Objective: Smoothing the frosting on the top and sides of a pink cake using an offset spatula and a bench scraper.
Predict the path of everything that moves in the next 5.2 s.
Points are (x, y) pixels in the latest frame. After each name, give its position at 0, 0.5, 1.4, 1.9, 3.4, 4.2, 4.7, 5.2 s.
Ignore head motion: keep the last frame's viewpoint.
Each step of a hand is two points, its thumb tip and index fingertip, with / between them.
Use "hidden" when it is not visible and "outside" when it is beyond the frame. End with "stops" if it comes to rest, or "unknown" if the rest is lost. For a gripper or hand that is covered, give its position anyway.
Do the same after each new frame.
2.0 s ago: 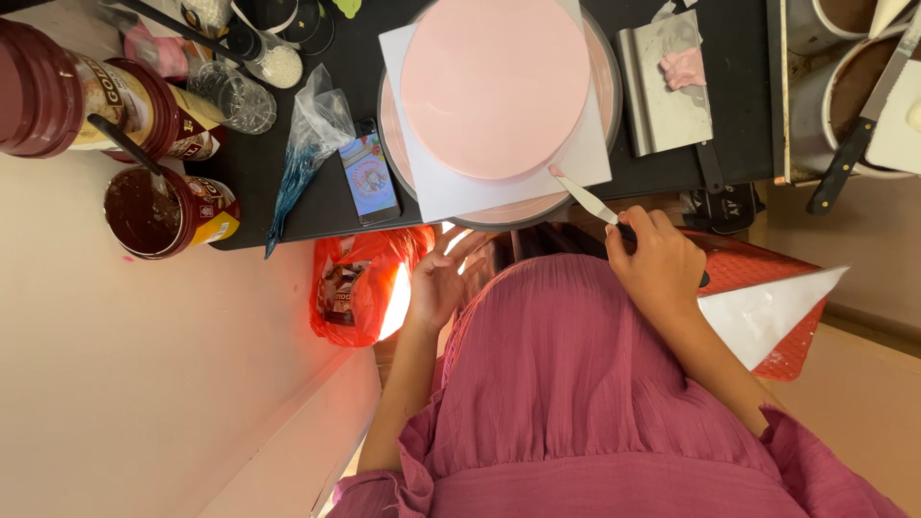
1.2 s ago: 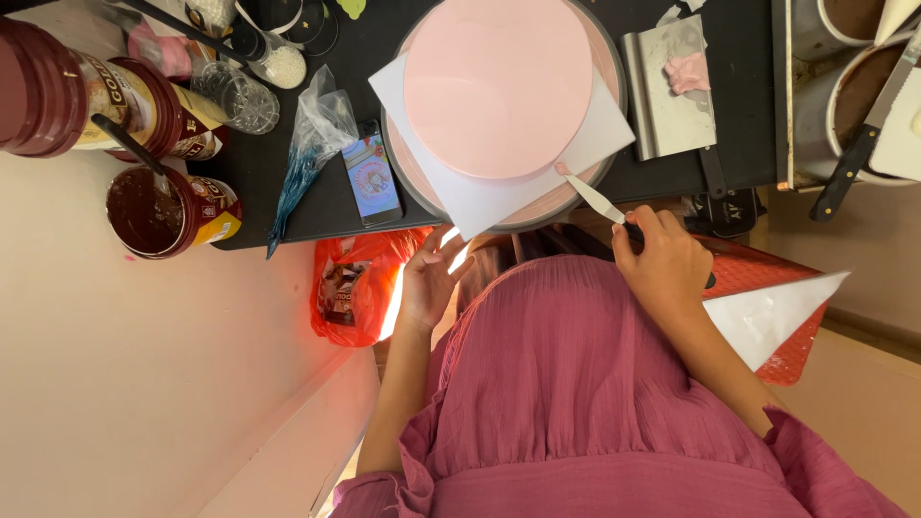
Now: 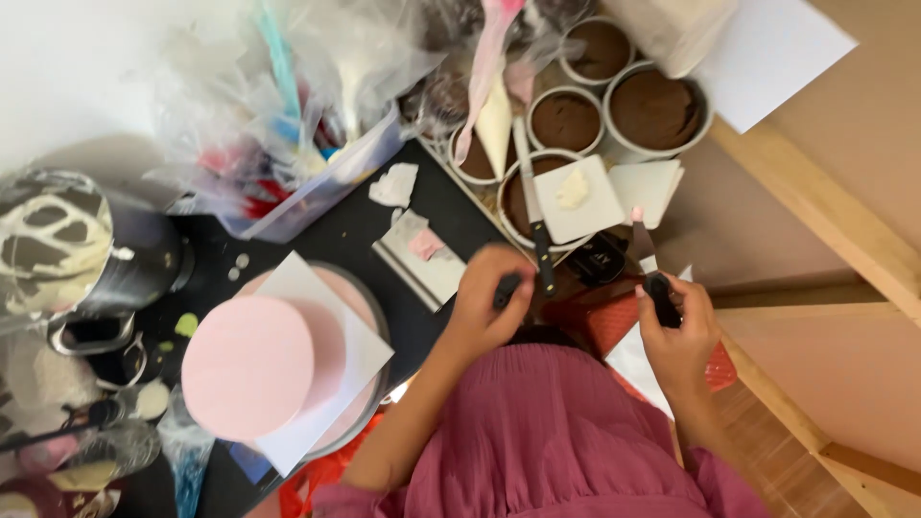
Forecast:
offset spatula with black handle: (648, 265) (673, 281) (506, 298) (552, 321) (352, 411) (364, 370) (371, 360) (373, 356)
pink frosted cake on white board: (259, 366) (259, 366) (259, 366) (259, 366) (236, 353) (234, 359) (243, 355) (251, 351)
round cake turntable: (355, 305) (355, 305) (355, 305) (355, 305) (334, 391) (332, 364) (339, 382) (335, 403)
white paper tissue: hidden hidden (456, 263) (458, 267) (403, 415) (405, 396) (401, 397) (392, 414)
right hand: (640, 288)/(662, 277) (667, 302)/(691, 293) (524, 329)/(531, 300) (547, 335)/(550, 309) (368, 411)/(364, 391) (378, 371)/(379, 355) (384, 361)/(386, 345) (385, 357)/(387, 341)

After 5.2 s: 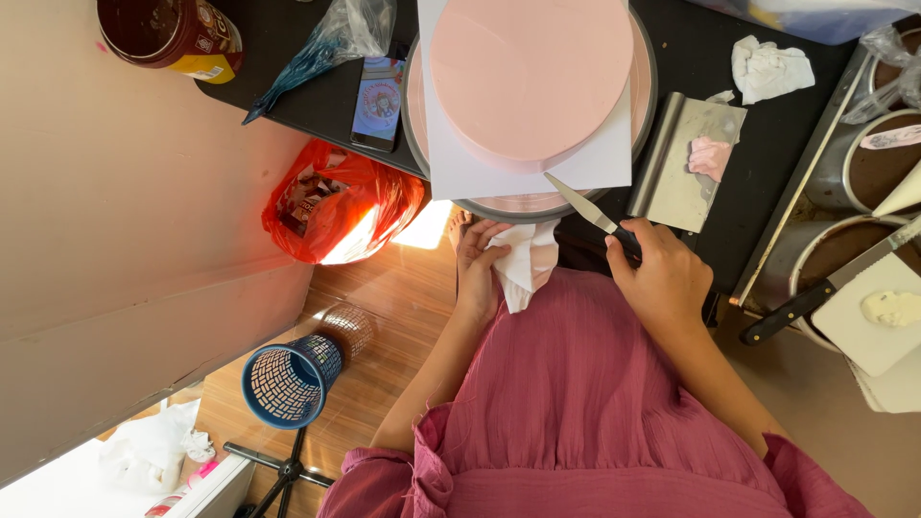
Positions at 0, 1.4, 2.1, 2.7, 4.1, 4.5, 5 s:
offset spatula with black handle: (602, 222) (573, 229) (592, 225) (596, 223) (613, 222) stops
round cake turntable: (521, 206) (492, 206) (497, 206) (481, 200) (533, 212) (515, 212) (479, 204)
white paper tissue: (525, 260) (533, 272) (522, 266) (501, 261) (499, 266) (499, 268) (489, 267)
left hand: (506, 251)/(499, 220) (515, 262)/(510, 227) (502, 258)/(498, 225) (482, 251)/(478, 216) (477, 255)/(479, 223) (478, 258)/(482, 223) (469, 256)/(470, 218)
right hand: (611, 237)/(627, 228) (584, 243)/(601, 233) (602, 239)/(619, 231) (604, 238)/(621, 231) (618, 238)/(638, 232) stops

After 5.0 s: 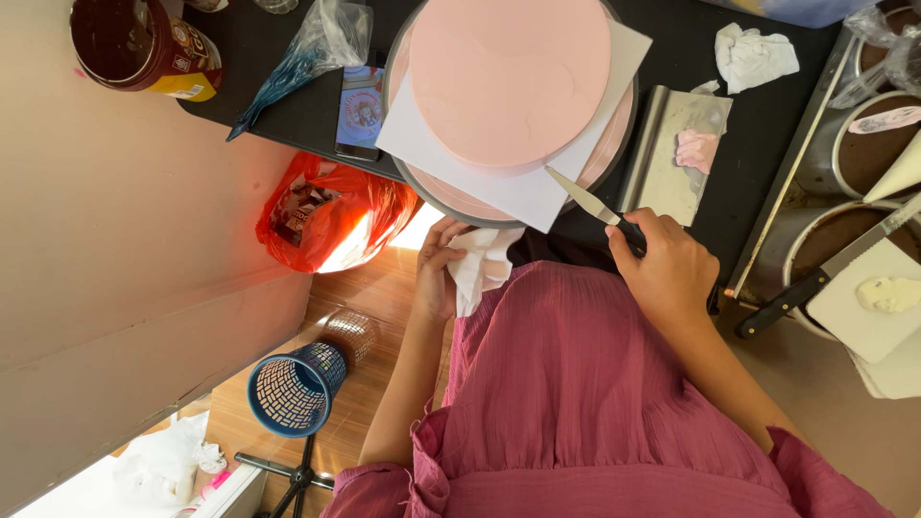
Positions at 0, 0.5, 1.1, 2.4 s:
pink frosted cake on white board: (508, 79) (510, 80) (514, 80) (488, 85)
round cake turntable: (468, 203) (545, 205) (516, 209) (524, 204)

